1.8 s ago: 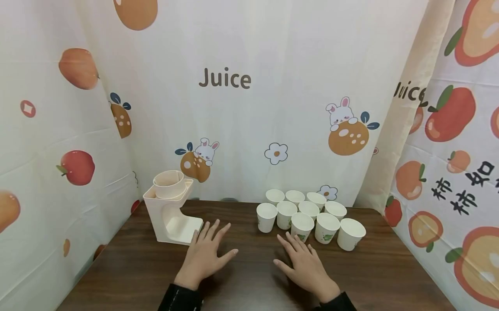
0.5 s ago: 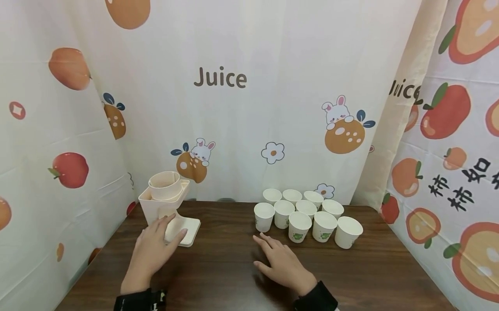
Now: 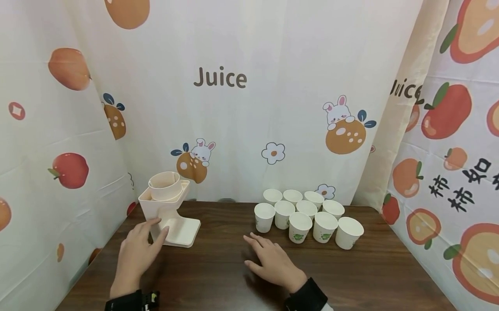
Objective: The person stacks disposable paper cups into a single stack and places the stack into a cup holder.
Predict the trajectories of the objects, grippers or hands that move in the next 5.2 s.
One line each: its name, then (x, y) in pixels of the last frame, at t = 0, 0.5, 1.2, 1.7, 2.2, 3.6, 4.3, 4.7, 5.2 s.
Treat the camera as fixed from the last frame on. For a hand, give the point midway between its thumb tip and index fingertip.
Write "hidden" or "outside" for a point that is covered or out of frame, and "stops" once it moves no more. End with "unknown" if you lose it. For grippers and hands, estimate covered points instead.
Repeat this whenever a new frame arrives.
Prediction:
cream plastic cup holder: (165, 209) (165, 209) (165, 209) (167, 210) (168, 212) (181, 219) (191, 222) (195, 223) (199, 225)
left hand: (161, 226) (147, 222) (149, 218) (150, 220) (152, 222) (166, 230) (177, 234) (181, 235) (183, 236)
right hand: (244, 251) (242, 252) (240, 257) (242, 257) (249, 256) (269, 254) (275, 254) (279, 256) (284, 255)

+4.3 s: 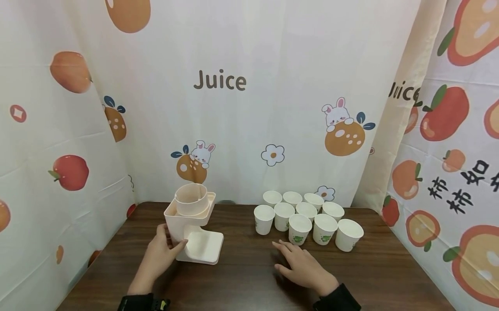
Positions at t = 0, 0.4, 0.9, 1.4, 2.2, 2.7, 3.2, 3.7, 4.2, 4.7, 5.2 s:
left hand: (176, 236) (180, 236) (183, 238) (181, 242) (195, 255) (212, 258) (231, 255) (245, 253) (252, 258) (254, 261) (253, 262)
right hand: (274, 256) (278, 258) (283, 257) (286, 252) (289, 250) (292, 246) (295, 240) (297, 229) (296, 223) stops

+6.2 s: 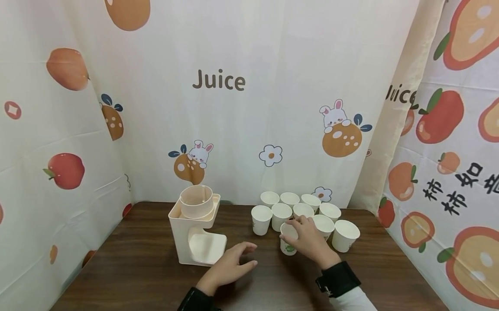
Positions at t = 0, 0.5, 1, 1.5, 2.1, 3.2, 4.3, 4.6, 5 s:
white paper cup: (290, 238) (284, 243) (274, 251) (267, 260) (265, 265) stops
left hand: (257, 257) (264, 255) (268, 256) (270, 258) (270, 263) stops
right hand: (284, 231) (277, 236) (266, 246) (259, 256) (257, 262) (266, 251) (314, 223) stops

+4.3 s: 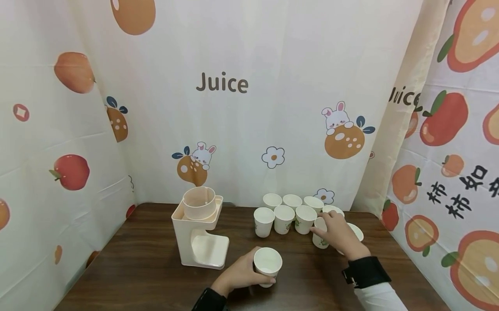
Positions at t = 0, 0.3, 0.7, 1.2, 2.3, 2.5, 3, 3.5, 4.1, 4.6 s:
white paper cup: (321, 233) (321, 233) (322, 232) (321, 234) (321, 234) (319, 234) (311, 233) (297, 234) (278, 239) (271, 247)
right hand: (316, 225) (319, 225) (320, 225) (317, 228) (316, 228) (315, 228) (306, 226) (292, 228) (273, 236) (264, 245)

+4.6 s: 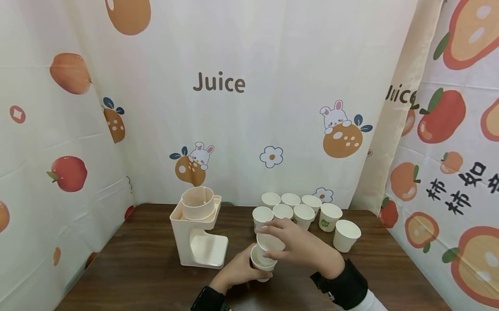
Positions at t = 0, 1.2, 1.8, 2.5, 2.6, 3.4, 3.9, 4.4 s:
white paper cup: (268, 247) (263, 259) stops
right hand: (262, 245) (254, 261) (254, 261) (272, 250) (275, 249) (307, 240) (328, 234) (339, 230)

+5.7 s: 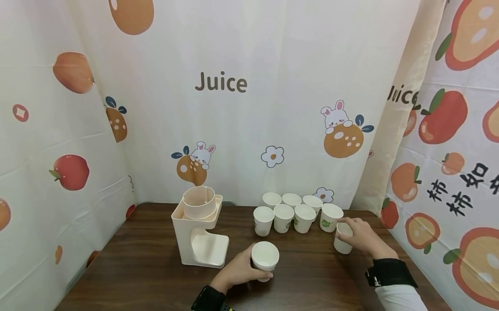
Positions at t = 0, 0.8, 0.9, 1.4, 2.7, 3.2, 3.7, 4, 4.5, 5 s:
white paper cup: (344, 238) (344, 239) (343, 239) (339, 237) (319, 236) (300, 240) (287, 240) (277, 243) (270, 248) (266, 252)
right hand: (339, 231) (338, 232) (337, 232) (333, 230) (310, 230) (293, 233) (280, 237) (271, 241) (262, 245) (257, 253)

